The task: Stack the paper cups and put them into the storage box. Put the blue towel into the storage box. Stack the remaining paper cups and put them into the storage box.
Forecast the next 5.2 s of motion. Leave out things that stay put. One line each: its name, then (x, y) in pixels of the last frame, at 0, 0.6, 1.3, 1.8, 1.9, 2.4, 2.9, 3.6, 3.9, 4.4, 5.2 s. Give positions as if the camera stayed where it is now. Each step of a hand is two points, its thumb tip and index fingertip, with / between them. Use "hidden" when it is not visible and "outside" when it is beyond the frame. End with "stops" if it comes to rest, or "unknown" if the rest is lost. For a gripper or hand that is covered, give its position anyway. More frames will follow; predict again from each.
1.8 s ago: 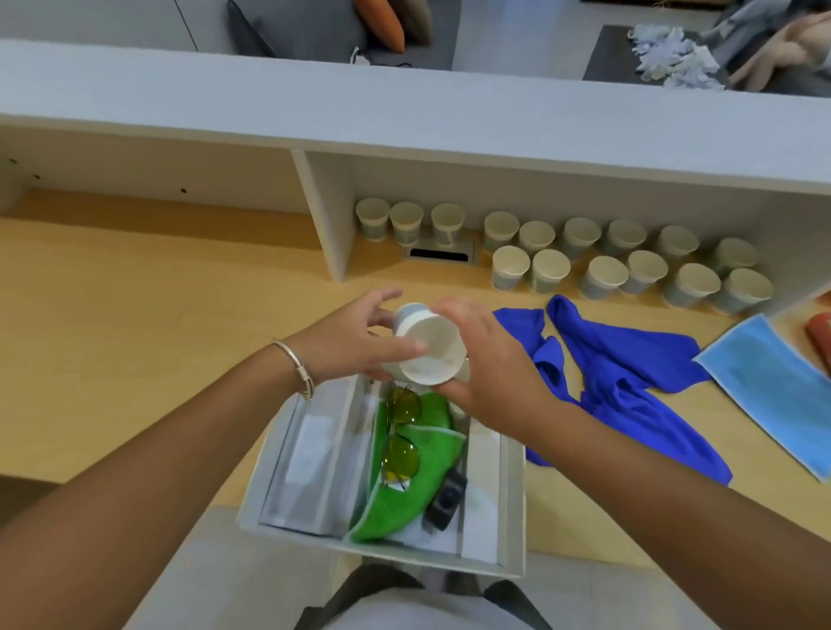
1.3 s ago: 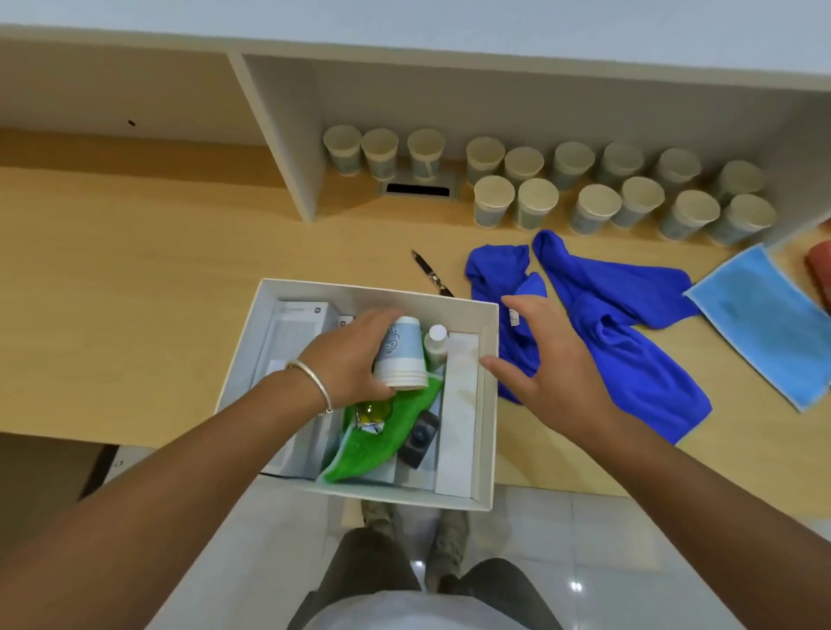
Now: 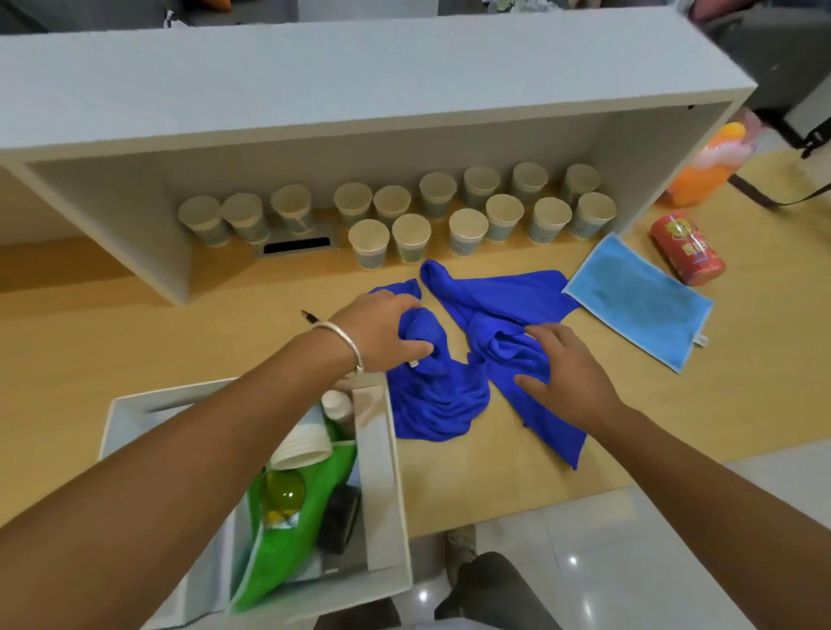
stack of paper cups: (301, 439) (301, 439) (301, 439) (301, 439) (301, 439) (301, 439) (301, 439) (277, 435) (284, 406) (296, 407) (296, 407)
dark blue towel: (431, 383) (418, 393) (240, 316) (186, 458) (204, 471) (284, 507) (250, 536) (249, 536) (249, 536) (249, 536) hidden
dark blue towel: (513, 338) (509, 351) (504, 352) (417, 351) (405, 362) (349, 526) (339, 559) (330, 543) (336, 535) (336, 535) hidden
left hand: (430, 347)/(417, 299) (412, 356)/(412, 332) (173, 376)/(133, 336) (113, 520)/(90, 473) (123, 542)/(106, 488) (250, 551)/(247, 485) (187, 506)/(232, 455) (256, 419)/(266, 416) (256, 402)/(257, 420) (185, 358)/(175, 342) (229, 225)/(192, 197)
right hand: (518, 377)/(528, 327) (502, 349)/(495, 318) (499, 331)/(494, 326) (335, 366)/(341, 315) (320, 383)/(335, 329) (313, 563)/(317, 539) (327, 577)/(298, 573) (324, 569)/(302, 517) (344, 512)/(326, 475) (363, 352)/(350, 321) (302, 283)/(302, 244)

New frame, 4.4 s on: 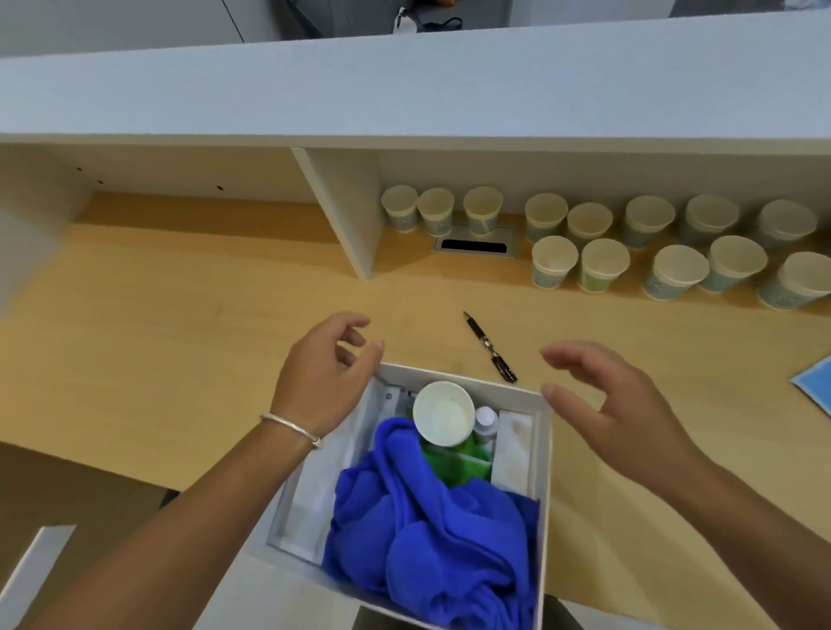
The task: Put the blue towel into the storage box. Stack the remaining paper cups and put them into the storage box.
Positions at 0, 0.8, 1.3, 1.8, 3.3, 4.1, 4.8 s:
paper cup: (400, 207) (403, 202) (399, 204) (423, 191) (472, 194) (485, 218) (428, 277)
left hand: (379, 341)/(373, 323) (422, 218)/(398, 187) (407, 219)/(396, 219) (432, 200)/(418, 191) (490, 195)/(470, 174) (500, 235)/(482, 200) (438, 297)/(420, 259)
right hand: (545, 389)/(539, 353) (473, 287)/(482, 249) (503, 328)/(501, 303) (504, 328)/(504, 304) (505, 328)/(506, 304) (503, 329)/(505, 304) (522, 300)/(528, 277)

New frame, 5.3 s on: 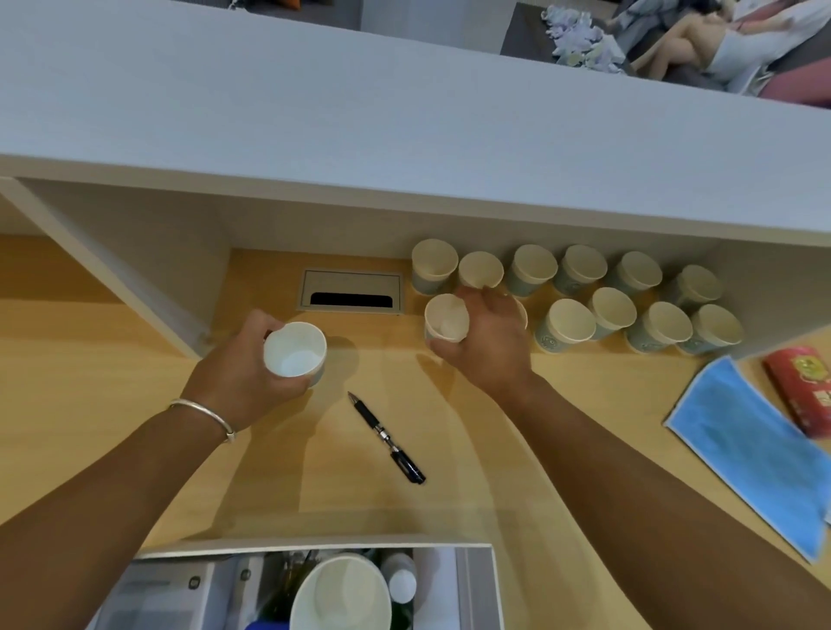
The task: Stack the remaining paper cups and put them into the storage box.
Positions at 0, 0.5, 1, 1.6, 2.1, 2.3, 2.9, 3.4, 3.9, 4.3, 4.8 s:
paper cup: (296, 352) (303, 352) (306, 351) (307, 350) (307, 350) (306, 349) (306, 349) (307, 349) (307, 349) (318, 338) (475, 406)
paper cup: (447, 321) (538, 275) (500, 316) (532, 249) (490, 249) (479, 262) (489, 261) (455, 229) (437, 259) (446, 272) (547, 349)
left hand: (313, 384)/(282, 334) (323, 385)/(290, 334) (324, 384)/(291, 333) (326, 379)/(292, 330) (325, 379)/(291, 332) (325, 379)/(291, 331) (324, 378)/(290, 331) (324, 377)/(290, 330) (323, 378)/(290, 330) (337, 373)/(304, 313) (490, 443)/(474, 381)
right hand: (430, 338)/(459, 296) (520, 290)/(559, 243) (484, 336)/(511, 297) (510, 259)/(545, 226) (473, 267)/(506, 223) (464, 278)/(491, 234) (468, 276)/(505, 236) (428, 240)/(474, 204) (412, 278)/(453, 243) (420, 293)/(463, 245) (521, 388)/(566, 310)

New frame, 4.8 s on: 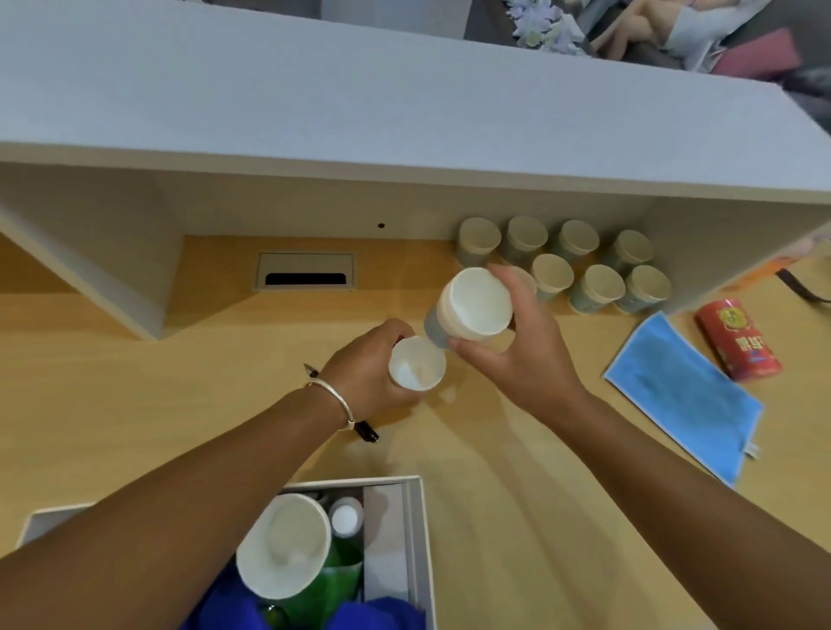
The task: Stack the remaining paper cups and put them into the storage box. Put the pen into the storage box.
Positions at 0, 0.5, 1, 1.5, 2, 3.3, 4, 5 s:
stack of paper cups: (284, 546) (284, 546) (284, 546) (284, 546) hidden (328, 485) (732, 433) (732, 433)
black pen: (356, 421) (356, 421) (356, 421) (356, 421) (356, 421) (356, 421) (365, 375) (394, 514)
white storage box: (247, 561) (247, 561) (247, 561) (247, 561) (247, 561) (247, 561) (247, 561) (259, 620)
paper cup: (417, 364) (406, 382) hidden hidden hidden hidden hidden hidden
paper cup: (473, 305) (421, 359) (415, 370) (365, 403) (259, 564) hidden hidden hidden
left hand: (430, 396)/(415, 342) (425, 403)/(418, 341) (424, 409)/(425, 341) (385, 483)/(354, 342) outside/(257, 494) outside/(252, 521) (110, 616)/(70, 520) outside/(26, 537)
right hand: (446, 339)/(484, 267) (411, 393)/(428, 317) (408, 402)/(423, 328) (363, 488)/(372, 313) outside/(244, 483) (357, 415)/(363, 368) (361, 384)/(354, 344) (359, 591)/(359, 571)

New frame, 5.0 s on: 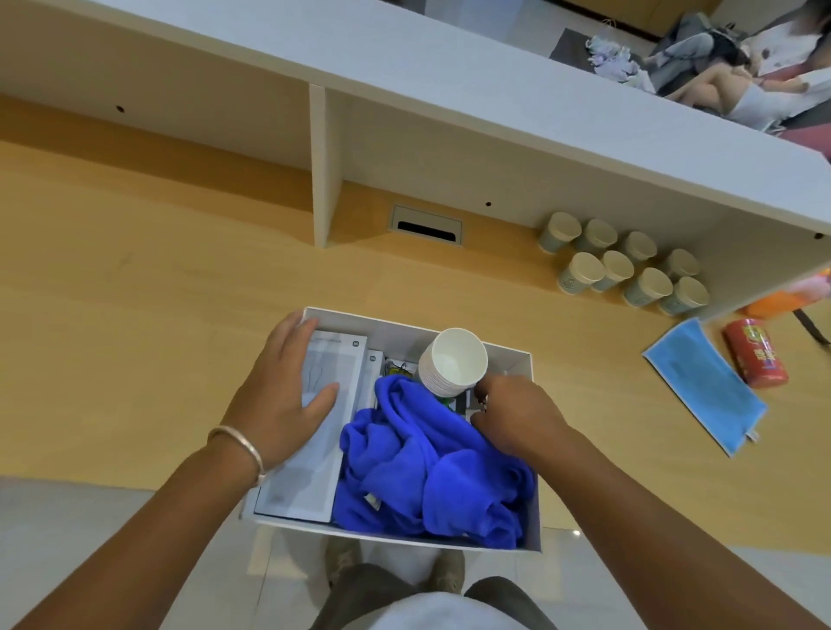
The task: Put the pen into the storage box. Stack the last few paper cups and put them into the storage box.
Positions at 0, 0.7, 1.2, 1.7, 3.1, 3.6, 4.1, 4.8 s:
black pen: (482, 400) (776, 421) stops
white storage box: (400, 429) (486, 443) (675, 454) (707, 419) stops
paper cup: (580, 273) (580, 273) (580, 273) (580, 273) (605, 246) (642, 244) (616, 271) (596, 211)
left hand: (335, 381)/(313, 315) (395, 395)/(405, 355) (609, 415)/(606, 361) (682, 392)/(636, 345) (630, 259)/(605, 239) (663, 260)/(638, 233) (633, 289)/(615, 258) (631, 215)/(588, 197)
right hand: (483, 411)/(480, 404) (605, 449)/(607, 396) (773, 446)/(769, 402) (819, 403)/(822, 373) (707, 332)/(699, 330) (705, 333)/(697, 331) (705, 333)/(698, 330) (706, 335)/(702, 321)

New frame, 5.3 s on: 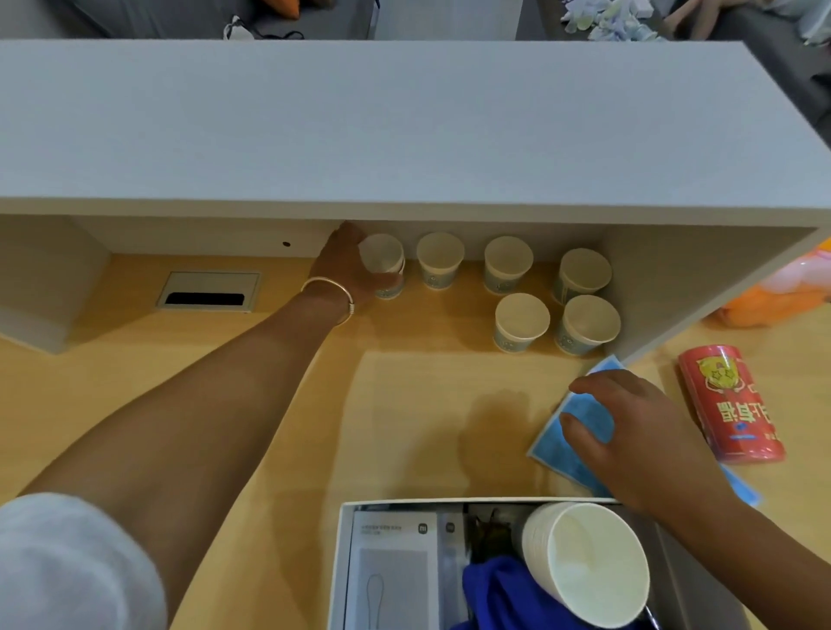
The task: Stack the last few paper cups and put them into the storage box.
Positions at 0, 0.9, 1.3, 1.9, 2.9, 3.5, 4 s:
paper cup: (382, 257) (334, 365) (320, 392) (319, 392) (322, 396) (320, 396) (326, 420)
paper cup: (519, 322) (518, 321) (513, 320) (517, 233) (448, 222) (434, 257) (391, 323)
left hand: (405, 279)/(368, 246) (361, 388)/(328, 325) (348, 409)/(316, 361) (345, 412)/(318, 362) (345, 414)/(321, 365) (345, 412)/(321, 364) (359, 437)/(324, 373)
right hand: (565, 415)/(570, 387) (515, 343)/(527, 291) (495, 336)/(511, 289) (491, 245)/(530, 219) (424, 239)/(460, 197) (422, 280)/(437, 252) (377, 363)/(378, 300)

